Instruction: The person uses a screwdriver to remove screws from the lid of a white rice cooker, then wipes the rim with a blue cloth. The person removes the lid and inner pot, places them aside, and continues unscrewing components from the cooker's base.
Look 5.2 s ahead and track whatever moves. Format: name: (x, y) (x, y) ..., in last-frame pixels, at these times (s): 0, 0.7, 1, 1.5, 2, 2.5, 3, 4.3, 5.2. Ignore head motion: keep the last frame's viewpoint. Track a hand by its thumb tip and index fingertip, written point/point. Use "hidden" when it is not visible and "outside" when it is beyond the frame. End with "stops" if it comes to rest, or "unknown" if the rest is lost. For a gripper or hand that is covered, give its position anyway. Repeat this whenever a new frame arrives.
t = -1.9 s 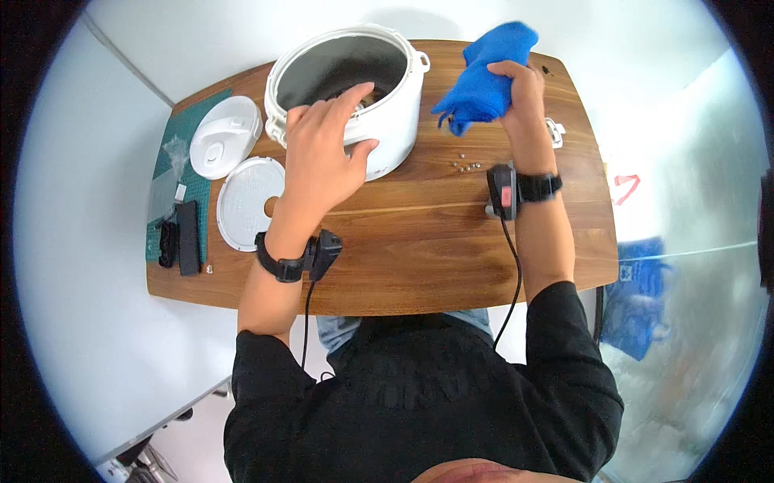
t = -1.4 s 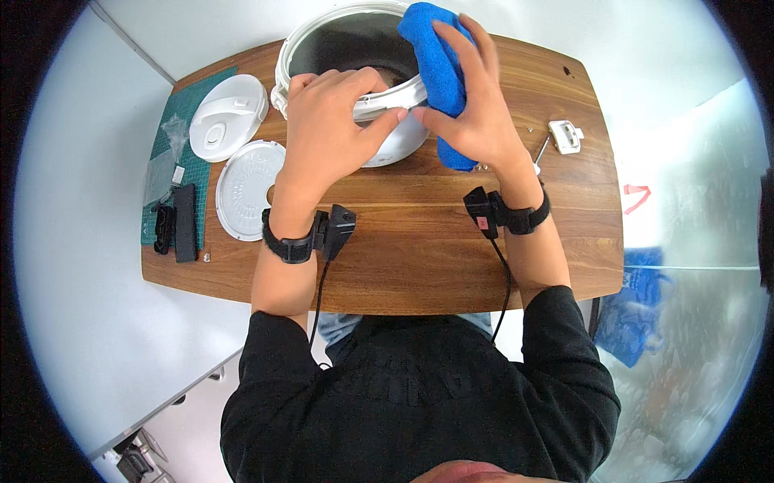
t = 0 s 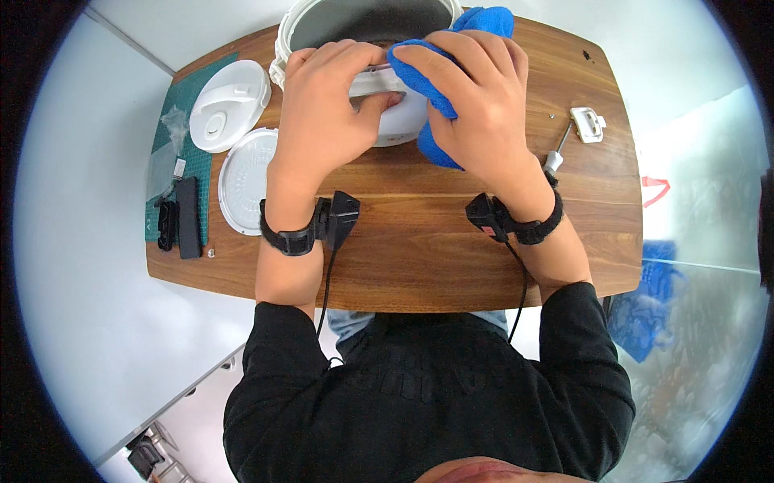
blue cloth: (451, 85) (467, 82) (453, 86) (462, 82) (448, 89) (455, 87) (466, 91) (470, 84) (444, 87)
left hand: (392, 93)/(389, 62) (394, 89)/(389, 61) (394, 93)/(390, 60) (401, 94)/(392, 58) (398, 94)/(389, 56) (396, 94)/(386, 58) (389, 91)/(410, 54) (389, 87)/(405, 52) (368, 84)/(380, 55)
right hand: (435, 79)/(404, 55) (460, 66)/(427, 44) (455, 68)/(420, 47) (464, 66)/(426, 41) (455, 71)/(413, 47) (463, 72)/(425, 50) (470, 74)/(436, 53) (449, 68)/(424, 55) (443, 73)/(410, 55)

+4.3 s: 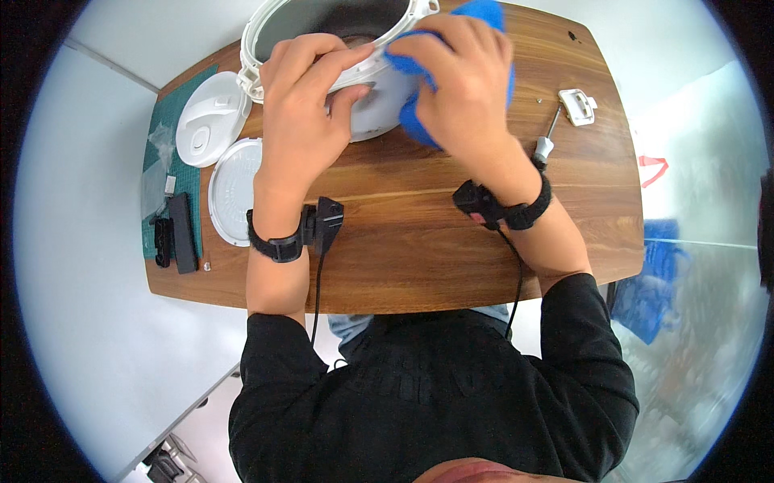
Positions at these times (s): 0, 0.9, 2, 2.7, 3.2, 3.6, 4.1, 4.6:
white rice cooker body: (339, 56) (332, 51) (329, 53) (323, 56) stops
blue cloth: (445, 75) (419, 80) (421, 78) (416, 82) (430, 84) (431, 90) (426, 100) (448, 93)
left hand: (362, 87)/(373, 49) (341, 86)/(349, 55) (351, 84)/(335, 60) (347, 89)/(364, 53) (350, 88)/(366, 51) (354, 85)/(367, 51) stops
right hand: (423, 61)/(394, 51) (417, 66)/(379, 51) (426, 62)/(391, 47) (421, 66)/(386, 52) (426, 67)/(390, 51) (427, 72)/(391, 51) (428, 76)/(388, 55) (442, 57)/(411, 37)

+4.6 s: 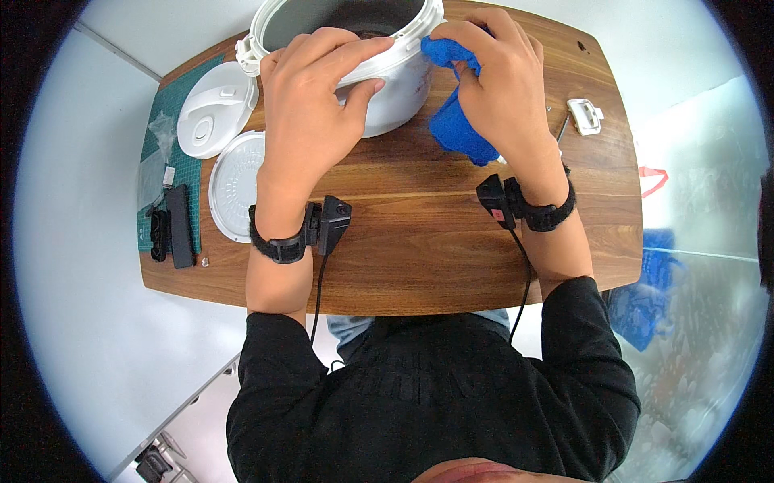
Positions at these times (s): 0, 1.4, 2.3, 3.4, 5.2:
blue cloth: (467, 97) (465, 90) (431, 105) (449, 98) (454, 94)
left hand: (375, 81)/(390, 47) (362, 74)/(364, 30) (366, 84)/(363, 43) (386, 94)/(390, 38) (366, 91)/(367, 43)
right hand: (462, 60)/(435, 37) (461, 50)/(434, 31) (437, 77)/(405, 58) (453, 71)/(427, 48) (455, 59)/(430, 41)

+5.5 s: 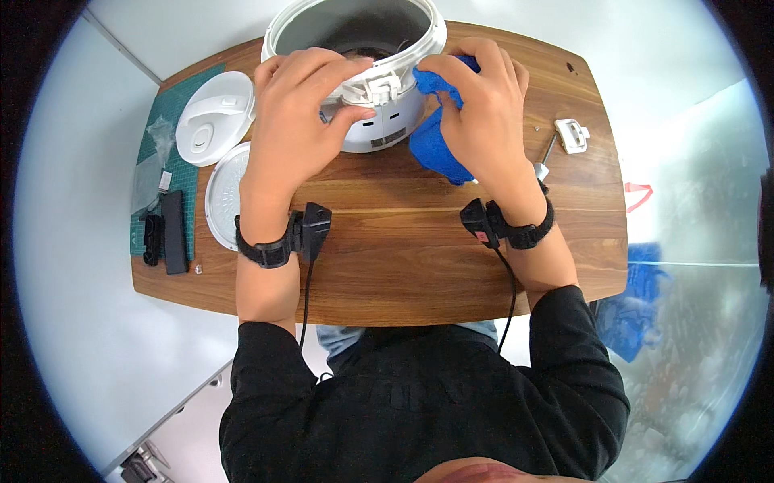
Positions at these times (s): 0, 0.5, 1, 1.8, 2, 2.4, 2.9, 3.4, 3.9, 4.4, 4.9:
blue cloth: (446, 117) (451, 118) (444, 122) (448, 128) (449, 122) (445, 128) (444, 133) (441, 128) (452, 119) (429, 122) (446, 113)
left hand: (363, 111)/(369, 67) (376, 107)/(395, 73) (375, 104)/(398, 77) (375, 104)/(395, 76) (374, 103)/(396, 78) (372, 106)/(393, 82) (376, 106)/(392, 79) (345, 100)/(356, 69) (383, 97)/(391, 64) (353, 92)/(364, 61) (437, 158)/(426, 86)
right hand: (449, 87)/(424, 67) (453, 90)/(427, 66) (449, 92)/(422, 69) (448, 93)/(422, 74) (451, 89)/(423, 70) (448, 90)/(419, 71) (441, 90)/(422, 67) (444, 100)/(414, 75) (454, 86)/(432, 65) (420, 105)/(394, 89) (450, 79)/(464, 36)

